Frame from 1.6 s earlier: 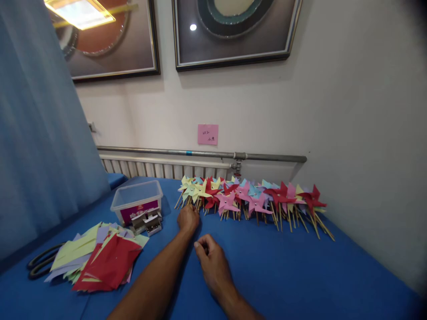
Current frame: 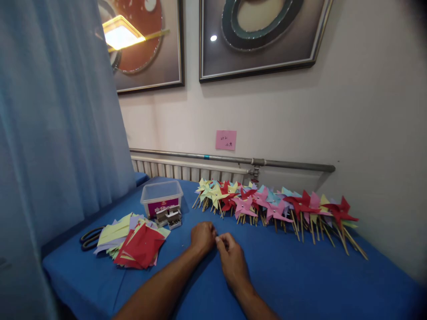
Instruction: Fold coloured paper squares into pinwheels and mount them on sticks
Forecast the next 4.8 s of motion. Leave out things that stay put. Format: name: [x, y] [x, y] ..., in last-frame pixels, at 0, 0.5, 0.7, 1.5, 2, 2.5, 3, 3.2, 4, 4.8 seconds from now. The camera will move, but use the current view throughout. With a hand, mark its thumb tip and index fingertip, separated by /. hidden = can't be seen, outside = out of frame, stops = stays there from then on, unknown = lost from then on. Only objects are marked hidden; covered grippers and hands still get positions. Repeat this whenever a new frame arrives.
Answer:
red pinwheel paper square: [143, 246] [143, 246] [143, 246] [143, 246] [143, 246] [143, 246] [143, 246] [147, 242] [159, 216] [226, 233]
left hand: [213, 231]/[214, 232] [223, 215]/[220, 217] [219, 214]/[220, 217] [213, 213]/[210, 215] [214, 214]/[213, 217] [211, 232]/[210, 235] [155, 247]/[156, 245] [143, 249]/[139, 241] [152, 229]/[153, 224] [210, 213]/[219, 227]
right hand: [217, 236]/[216, 244] [218, 235]/[217, 243] [218, 235]/[217, 244] [217, 236]/[217, 245] [217, 236]/[217, 245] [219, 234]/[219, 244] [218, 234]/[220, 246] [218, 235]/[220, 247] [217, 235]/[219, 246] [232, 229]/[228, 230]

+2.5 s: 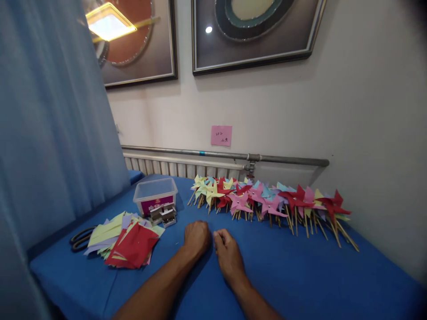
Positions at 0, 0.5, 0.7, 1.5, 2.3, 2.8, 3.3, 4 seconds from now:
red pinwheel paper square: [136, 244] [136, 244] [140, 241] [151, 214] [221, 229] stops
left hand: [207, 228]/[205, 231] [149, 245]/[151, 243] [137, 248]/[132, 239] [144, 228]/[145, 222] [205, 210]/[214, 223] [218, 226]/[212, 228] [218, 225]/[211, 227] [211, 216]/[209, 224]
right hand: [214, 230]/[214, 241] [213, 230]/[215, 242] [213, 232]/[215, 243] [212, 232]/[214, 243] [227, 225]/[223, 225] [224, 226]/[222, 225] stops

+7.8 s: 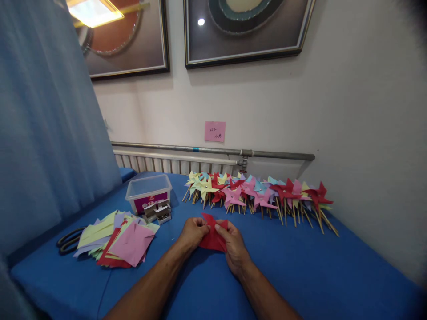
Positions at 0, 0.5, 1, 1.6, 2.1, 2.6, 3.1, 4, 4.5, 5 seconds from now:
red pinwheel paper square: [213, 233] [214, 234] [213, 234] [214, 234] [214, 234] [212, 232] [209, 227] [212, 231] [211, 232] [204, 223]
left hand: [212, 227]/[206, 229] [213, 227]/[205, 230] [213, 227]/[205, 230] [214, 228]/[206, 230] [214, 226]/[206, 230] [213, 226]/[204, 228] [209, 222]/[201, 224] [214, 223]/[206, 227] [214, 227]/[205, 228] [205, 215]/[195, 220]
right hand: [214, 223]/[217, 222] [213, 226]/[218, 223] [217, 219]/[217, 224] [213, 224]/[219, 223] [213, 226]/[218, 223] [215, 221]/[218, 223] [211, 225]/[212, 219] [212, 225]/[215, 222] [210, 225]/[214, 223] [207, 238]/[208, 218]

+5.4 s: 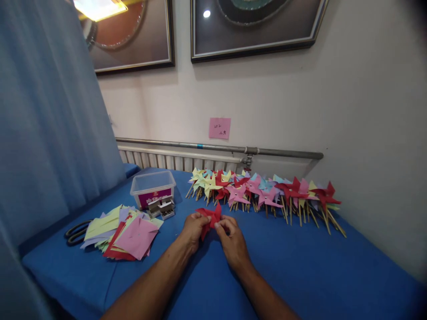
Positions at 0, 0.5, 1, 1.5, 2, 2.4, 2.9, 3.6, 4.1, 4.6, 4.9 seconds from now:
red pinwheel paper square: [211, 219] [213, 219] [213, 219] [217, 224] [219, 224] [217, 224] [217, 225] [217, 224] [224, 220] stops
left hand: [213, 217]/[205, 220] [214, 219]/[206, 221] [215, 218]/[207, 222] [218, 224]/[211, 226] [218, 223]/[211, 225] [214, 219]/[210, 224] [166, 208]/[166, 208] [163, 207]/[164, 210] [196, 224]/[197, 228] [193, 227]/[199, 228] [192, 227]/[197, 229]
right hand: [216, 221]/[215, 229] [216, 224]/[217, 233] [215, 221]/[219, 223] [215, 221]/[220, 218] [214, 222]/[214, 221] [215, 223]/[214, 222] [217, 223]/[215, 224] [216, 223]/[215, 223] [222, 219]/[223, 219] stops

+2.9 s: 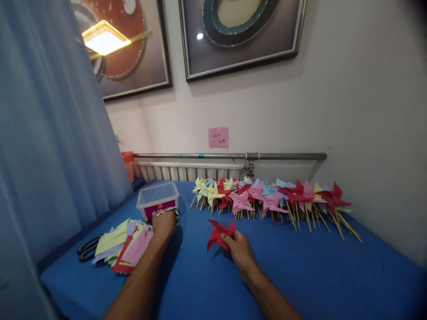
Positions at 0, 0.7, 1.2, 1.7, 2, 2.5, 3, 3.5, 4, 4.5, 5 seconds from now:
red pinwheel paper square: [221, 235] [221, 234] [228, 229] [227, 230] [226, 229] [225, 230] [222, 233] stops
left hand: [170, 219]/[171, 220] [168, 219]/[169, 222] [201, 235]/[203, 239] [198, 238]/[204, 239] [197, 238]/[202, 241] [206, 229]/[206, 232] [216, 236]/[215, 237] stops
right hand: [220, 232]/[219, 234] [220, 233]/[219, 233] [226, 228]/[227, 229] [226, 229]/[226, 230] [225, 229]/[225, 228] [224, 229]/[223, 229] [217, 232]/[217, 229] stops

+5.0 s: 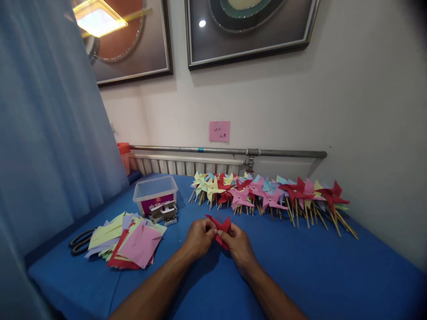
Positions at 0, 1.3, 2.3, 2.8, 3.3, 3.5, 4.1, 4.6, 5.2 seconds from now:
red pinwheel paper square: [221, 228] [221, 227] [215, 235] [215, 236] [216, 233] [222, 229] [227, 224] stops
thin wooden stick: hidden hidden hidden hidden hidden [191, 193] [211, 212] [215, 227] [215, 229]
left hand: [214, 231]/[215, 233] [215, 228]/[212, 228] [168, 182]/[168, 185] unknown
right hand: [215, 228]/[216, 226] [217, 227]/[217, 225] [214, 231]/[217, 231] [216, 234]/[218, 234] [215, 230]/[218, 229] [219, 227]/[222, 227] [225, 225]/[227, 224] stops

